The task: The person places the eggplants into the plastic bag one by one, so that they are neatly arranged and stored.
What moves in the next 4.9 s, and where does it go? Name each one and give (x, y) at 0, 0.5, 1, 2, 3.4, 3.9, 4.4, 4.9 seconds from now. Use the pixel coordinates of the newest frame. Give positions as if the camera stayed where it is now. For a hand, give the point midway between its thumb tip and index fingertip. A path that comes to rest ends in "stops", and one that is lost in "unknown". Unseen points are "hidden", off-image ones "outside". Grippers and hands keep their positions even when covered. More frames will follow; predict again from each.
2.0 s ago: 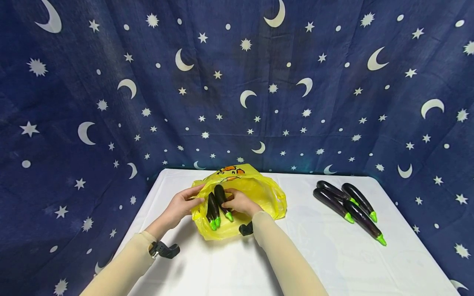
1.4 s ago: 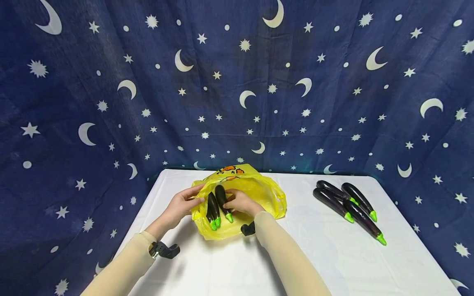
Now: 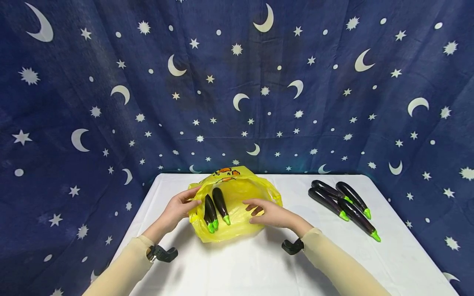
right hand: (247, 213) (289, 206) (336, 200) (363, 211) (365, 216) stops

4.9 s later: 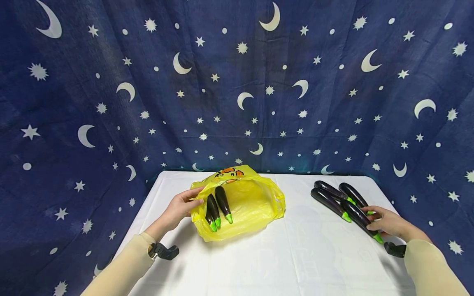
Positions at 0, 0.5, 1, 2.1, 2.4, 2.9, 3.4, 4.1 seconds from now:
dark purple eggplant with green stem: (361, 220) (361, 220) (361, 220) (360, 219) (360, 216) (355, 206) (340, 201) (317, 201)
right hand: (369, 220) (368, 220) (368, 220) (368, 220) (369, 217) (360, 207) (348, 201) (325, 203)

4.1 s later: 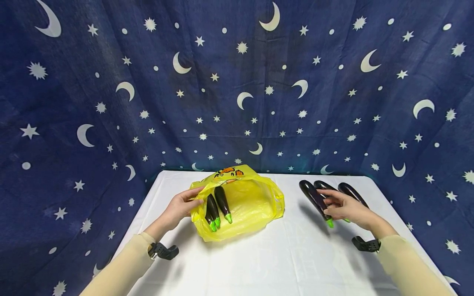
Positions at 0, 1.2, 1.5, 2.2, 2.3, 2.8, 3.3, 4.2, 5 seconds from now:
dark purple eggplant with green stem: (316, 201) (274, 210) (262, 211) (240, 210) (238, 209) (232, 204) (229, 199) stops
right hand: (324, 203) (280, 210) (268, 210) (245, 211) (242, 210) (235, 204) (231, 198) stops

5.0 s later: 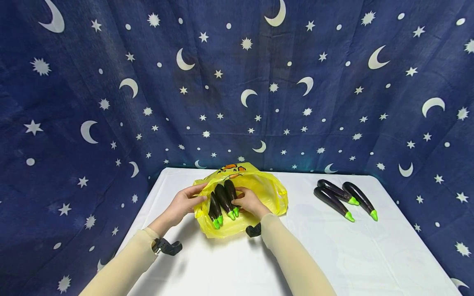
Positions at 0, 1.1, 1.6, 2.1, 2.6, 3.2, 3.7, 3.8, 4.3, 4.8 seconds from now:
right hand: (234, 196) (239, 198) (246, 208) (272, 207) (299, 202) (324, 198) (339, 197) stops

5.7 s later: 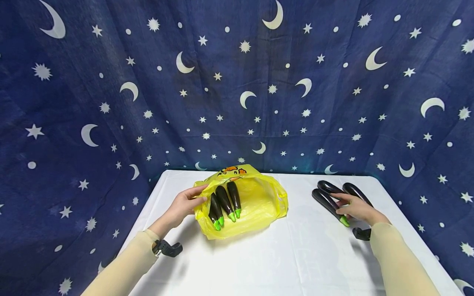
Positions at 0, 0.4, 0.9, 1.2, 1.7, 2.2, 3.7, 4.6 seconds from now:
dark purple eggplant with green stem: (330, 206) (329, 206) (328, 205) (327, 205) (327, 204) (327, 204) (320, 199) (308, 193)
right hand: (338, 205) (335, 205) (335, 206) (335, 207) (335, 206) (334, 206) (328, 199) (318, 194)

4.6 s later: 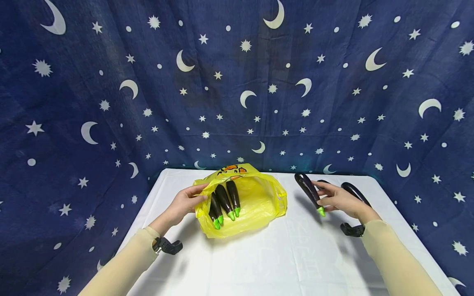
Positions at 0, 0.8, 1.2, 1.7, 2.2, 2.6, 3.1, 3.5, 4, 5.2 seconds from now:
dark purple eggplant with green stem: (310, 192) (293, 193) (282, 196) (269, 202) (253, 207) (245, 199) (242, 195) stops
right hand: (317, 193) (300, 194) (289, 198) (276, 202) (258, 207) (249, 202) (245, 193) (244, 192) (244, 194) (245, 196)

